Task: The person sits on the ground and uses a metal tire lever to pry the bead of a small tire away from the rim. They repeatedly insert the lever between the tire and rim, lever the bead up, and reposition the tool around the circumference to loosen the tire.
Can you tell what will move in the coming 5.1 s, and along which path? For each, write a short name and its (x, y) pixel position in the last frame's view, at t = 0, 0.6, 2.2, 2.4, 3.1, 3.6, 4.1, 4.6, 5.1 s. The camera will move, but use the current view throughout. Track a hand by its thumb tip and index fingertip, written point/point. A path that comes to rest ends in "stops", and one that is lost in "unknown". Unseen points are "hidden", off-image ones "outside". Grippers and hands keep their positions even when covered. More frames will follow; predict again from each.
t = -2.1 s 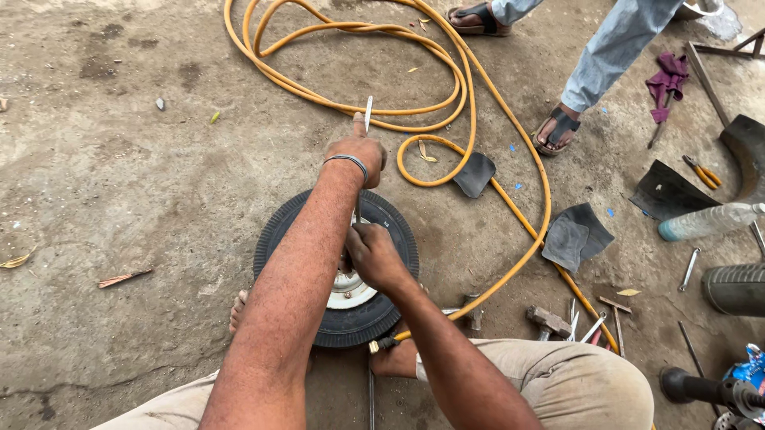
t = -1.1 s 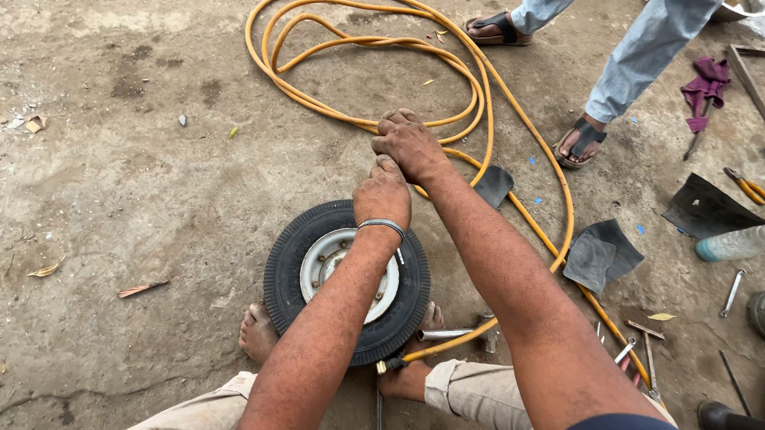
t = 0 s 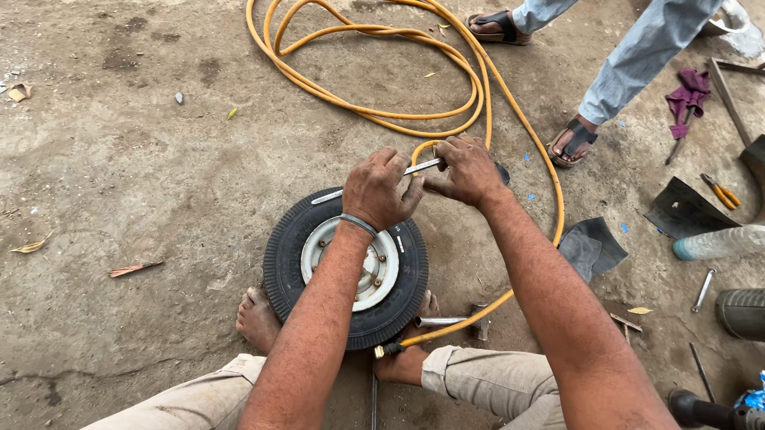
metal T-handle socket wrench: (421, 167) (421, 178) (401, 205) (422, 232) (421, 294) (437, 250) (434, 270) (415, 276) (437, 270)
left hand: (418, 178)/(406, 163) (421, 173)/(400, 166) (303, 221)/(305, 220) (358, 257)/(363, 247) (389, 291)/(385, 285) (401, 267)/(408, 257) (459, 271)/(452, 267) (441, 226)/(434, 199) (475, 296)/(476, 285)
right hand: (419, 180)/(442, 164) (416, 183)/(449, 181) (420, 208)/(427, 206) (413, 239)/(417, 237) (409, 303)/(403, 287) (429, 262)/(440, 243) (501, 284)/(514, 261) (424, 385)/(422, 365) (500, 296)/(511, 278)

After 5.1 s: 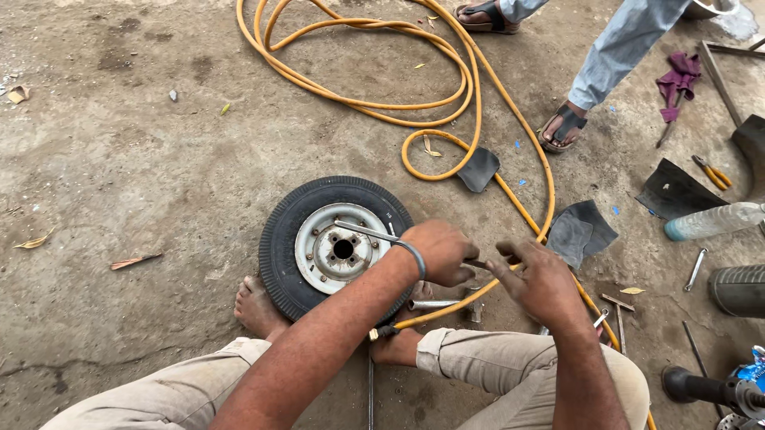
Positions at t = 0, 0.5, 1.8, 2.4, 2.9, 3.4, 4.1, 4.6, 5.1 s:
metal T-handle socket wrench: (424, 247) (419, 251) (414, 244) (416, 236) (413, 247) (406, 247) (394, 240) (389, 232) (378, 239)
left hand: (461, 271)/(463, 261) (436, 234)/(456, 205) (457, 226)/(454, 193) (454, 243)/(457, 230) (437, 231)/(446, 207) (435, 201)/(432, 172) (416, 205)/(409, 162) (415, 214)/(425, 179) (336, 196)/(325, 181)
right hand: (483, 268)/(494, 252) (406, 351)/(395, 327) (411, 324)/(417, 324) (473, 276)/(483, 267) (413, 336)/(410, 316) (411, 333)/(410, 313) (408, 318)/(423, 309) (436, 280)/(440, 273) (374, 243)/(373, 228)

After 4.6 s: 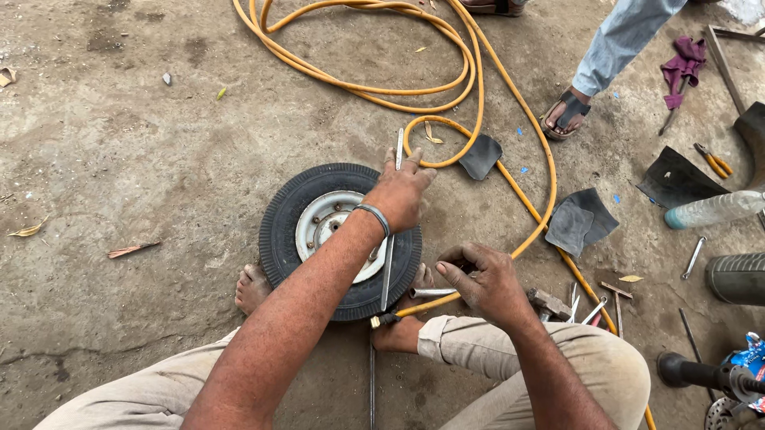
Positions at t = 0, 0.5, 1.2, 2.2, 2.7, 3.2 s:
metal T-handle socket wrench: (392, 221) (381, 228) (406, 200) (406, 219) (394, 230) (326, 170)
left hand: (418, 203)/(429, 167) (338, 184)/(326, 169) (431, 214)/(390, 183) (431, 255)/(402, 197) (318, 177)/(316, 181) (285, 192)/(284, 196)
right hand: (440, 270)/(444, 263) (378, 232)/(376, 217) (400, 226)/(394, 207) (388, 223)/(399, 217) (384, 236)/(393, 228) (313, 179)/(326, 175)

